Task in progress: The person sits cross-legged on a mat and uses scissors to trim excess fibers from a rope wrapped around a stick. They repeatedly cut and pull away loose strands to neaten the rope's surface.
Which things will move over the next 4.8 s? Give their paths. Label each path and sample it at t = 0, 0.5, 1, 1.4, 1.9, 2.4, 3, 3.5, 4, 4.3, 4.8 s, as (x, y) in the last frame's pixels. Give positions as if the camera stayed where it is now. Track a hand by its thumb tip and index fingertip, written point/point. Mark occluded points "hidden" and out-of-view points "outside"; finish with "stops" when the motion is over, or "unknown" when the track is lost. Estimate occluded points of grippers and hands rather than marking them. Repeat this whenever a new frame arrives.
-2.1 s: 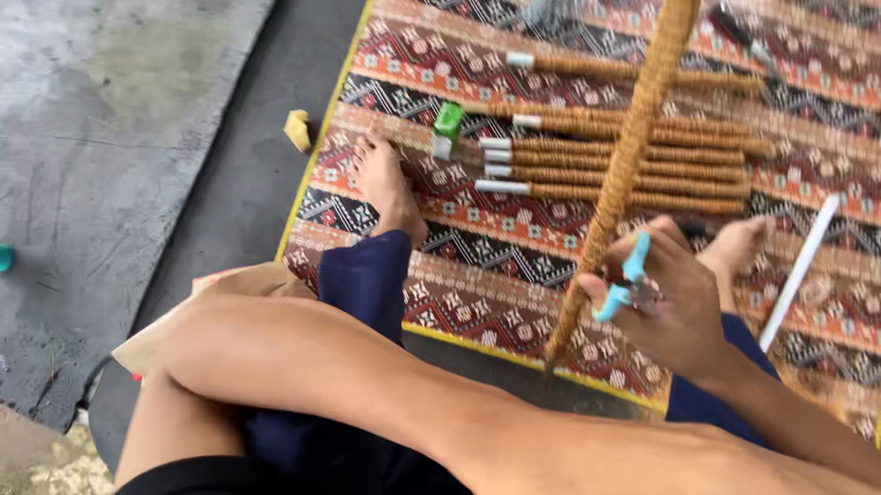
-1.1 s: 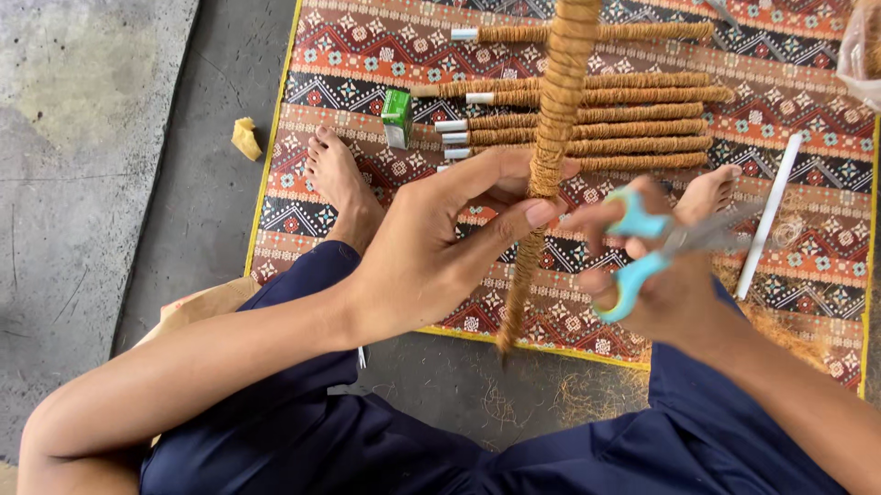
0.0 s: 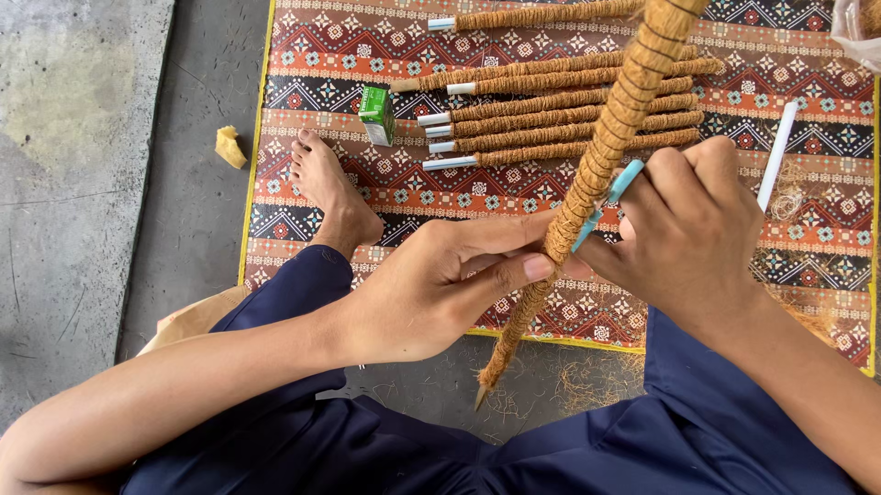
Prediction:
pointed stick wrapped in brown coir fiber: (584, 193) (577, 191) (552, 184) (541, 188) (532, 190) (533, 195) (534, 195) (536, 197) (521, 190) (519, 190) (502, 216)
scissors with light blue handles: (603, 203) (630, 176) (625, 199) (592, 216) (584, 219) (584, 215) (610, 195) (594, 213) (595, 218) (577, 229) (581, 238)
left hand: (543, 269)/(585, 223) (542, 259)/(568, 224) (531, 249)/(542, 185) (523, 246)/(533, 179) (524, 243)/(534, 170) (525, 247)/(535, 185) (526, 241)/(541, 194) (524, 239)/(546, 187) (512, 221)/(532, 170) (512, 222)/(524, 170) (494, 181)/(508, 136)
right hand: (554, 217)/(621, 189) (600, 183)/(615, 182) (580, 234)/(585, 179) (567, 260)/(625, 230) (565, 248)/(611, 229) (568, 242)/(618, 222) (578, 222)/(635, 212) (587, 216)/(647, 209) (563, 247)/(638, 209) (564, 244)/(640, 215) (570, 262)/(630, 214)

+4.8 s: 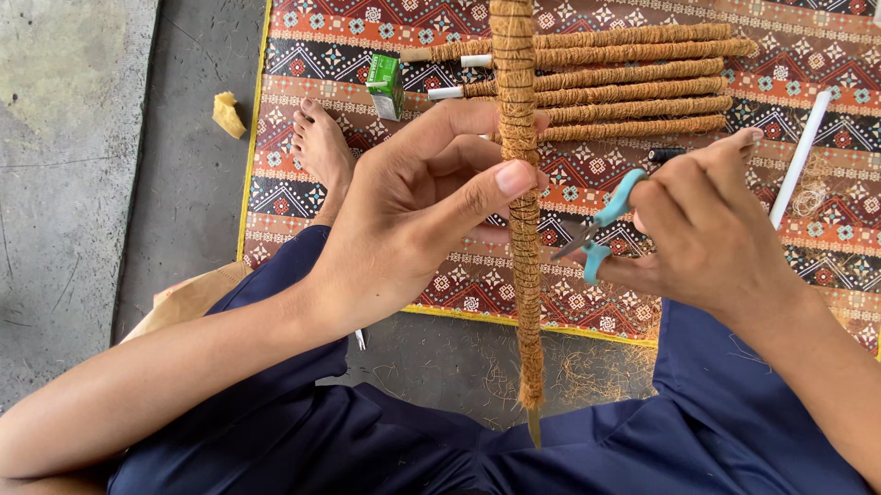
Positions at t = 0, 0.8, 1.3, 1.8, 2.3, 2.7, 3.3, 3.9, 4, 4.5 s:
pointed stick wrapped in brown coir fiber: (523, 209) (522, 216) (527, 218) (540, 219) (535, 208) (526, 203) (506, 226) (503, 238) (501, 233) (500, 242)
scissors with light blue handles: (597, 231) (613, 218) (590, 228) (603, 223) (591, 226) (593, 232) (579, 229) stops
left hand: (518, 170)/(535, 120) (519, 181)/(530, 125) (524, 182)/(546, 129) (532, 185)/(558, 112) (523, 176)/(565, 104) (506, 161)/(554, 92) (496, 137)/(550, 97) (499, 136)/(544, 118) (499, 131)/(539, 114) (506, 124)/(539, 110)
right hand: (584, 255)/(653, 208) (601, 228)/(664, 208) (594, 241)/(647, 208) (595, 225)/(666, 211) (586, 246)/(654, 201) (577, 262)/(643, 204) (588, 244)/(629, 215) (588, 244)/(646, 216) (594, 235)/(651, 216) (592, 244)/(641, 208)

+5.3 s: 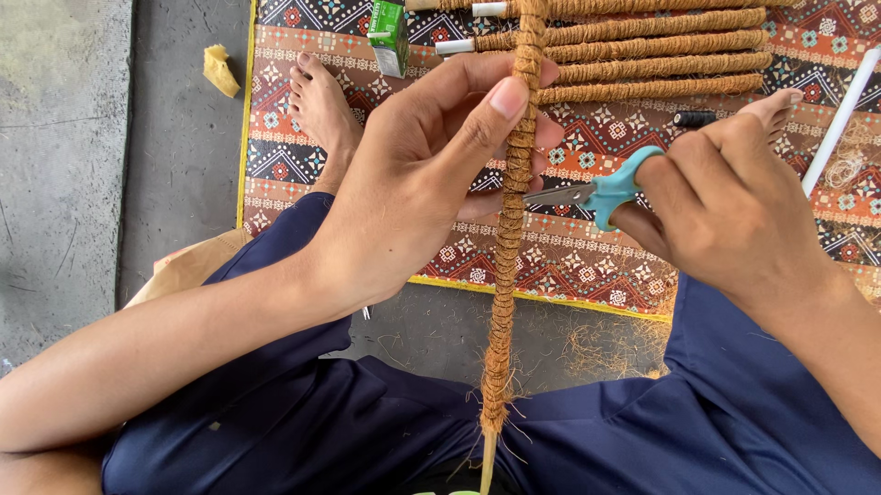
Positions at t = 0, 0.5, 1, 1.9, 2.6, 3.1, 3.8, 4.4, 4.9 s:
scissors with light blue handles: (597, 194) (583, 202) (598, 195) (574, 228) (574, 223) (571, 219) (580, 206) (581, 207) (576, 215)
left hand: (519, 81)/(549, 67) (514, 93)/(537, 73) (507, 105)/(515, 101) (506, 65)/(499, 50) (501, 64)/(494, 55) (489, 64)/(481, 70) (485, 61)/(484, 40) (474, 56)/(475, 51) (442, 39)/(463, 34)
right hand: (611, 214)/(669, 174) (606, 238)/(653, 184) (616, 217)/(666, 173) (581, 245)/(633, 204) (607, 232)/(629, 202) (584, 242)/(627, 195) (606, 237)/(638, 189) (601, 232)/(643, 190) (603, 237)/(623, 197)

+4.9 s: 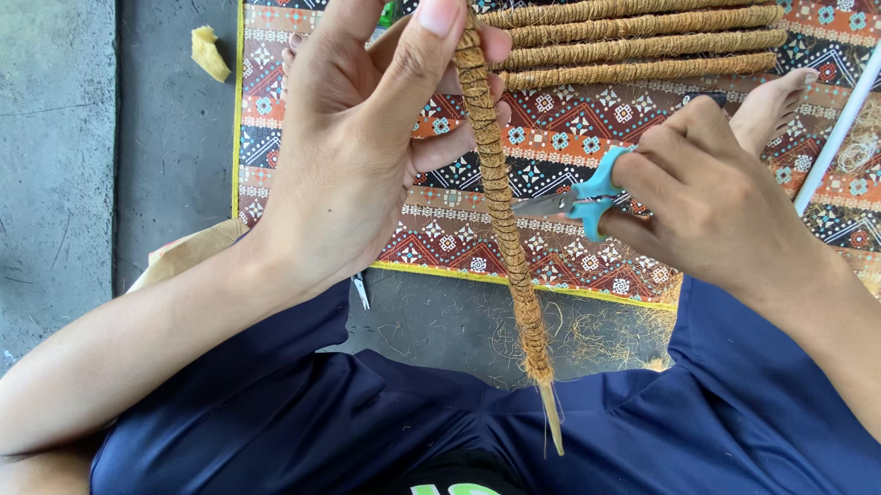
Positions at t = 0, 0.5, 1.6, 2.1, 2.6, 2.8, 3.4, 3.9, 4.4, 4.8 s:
pointed stick wrapped in brown coir fiber: (500, 199) (497, 205) (532, 162) (528, 167) (531, 174) (516, 169) (516, 170) (519, 168) (515, 166) (514, 139)
scissors with light blue handles: (581, 201) (594, 194) (594, 211) (590, 186) (593, 186) (597, 176) (598, 175) (588, 190) (585, 193) (602, 192)
left hand: (437, 7)/(460, 3) (448, 5)/(464, 4) (537, 113)/(555, 70) (534, 113)/(536, 63) (541, 108)/(543, 57) (529, 101)/(527, 59) (525, 98)/(517, 45) (522, 85)/(509, 56) (505, 74)/(500, 33) (488, 64)/(505, 20)
right hand: (608, 224)/(630, 182) (568, 224)/(615, 191) (591, 237)/(608, 202) (571, 220)/(634, 169) (583, 217)/(636, 165) (595, 199)/(643, 160) (602, 198)/(645, 162) (589, 216)/(630, 174) (580, 224)/(637, 180) (576, 223)/(640, 165)

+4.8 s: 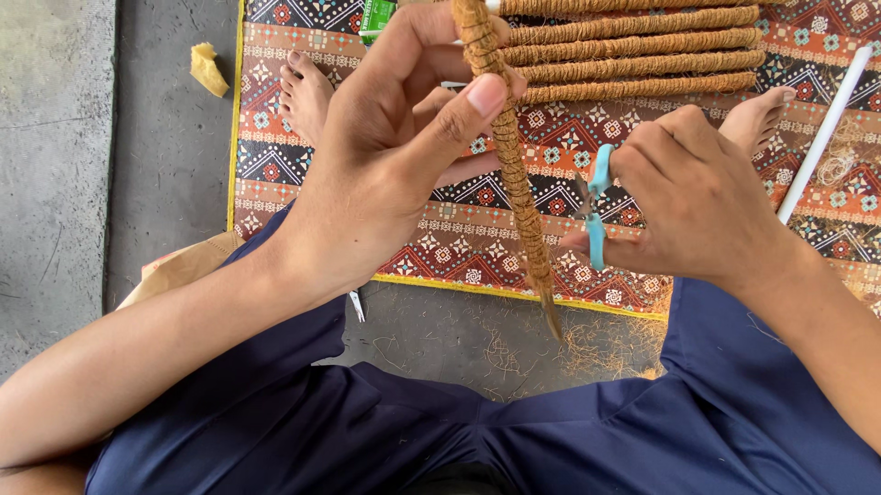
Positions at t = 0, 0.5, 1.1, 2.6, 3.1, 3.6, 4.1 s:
pointed stick wrapped in brown coir fiber: (511, 158) (504, 156) (503, 166) (472, 164) (467, 183) (467, 195) (462, 203)
scissors with light blue handles: (593, 206) (585, 200) (579, 212) (575, 214) (559, 229) (552, 249) (556, 249)
left hand: (485, 88)/(500, 46) (472, 80)/(483, 44) (474, 76)/(468, 50) (453, 47)/(423, 50) (464, 45)/(450, 59) (462, 68)/(463, 82) (455, 76)/(465, 88)
right hand: (569, 236)/(630, 180) (592, 216)/(637, 182) (589, 228)/(636, 187) (589, 219)/(641, 192) (590, 262)/(611, 204) (592, 268)/(607, 217) (594, 236)/(623, 221)

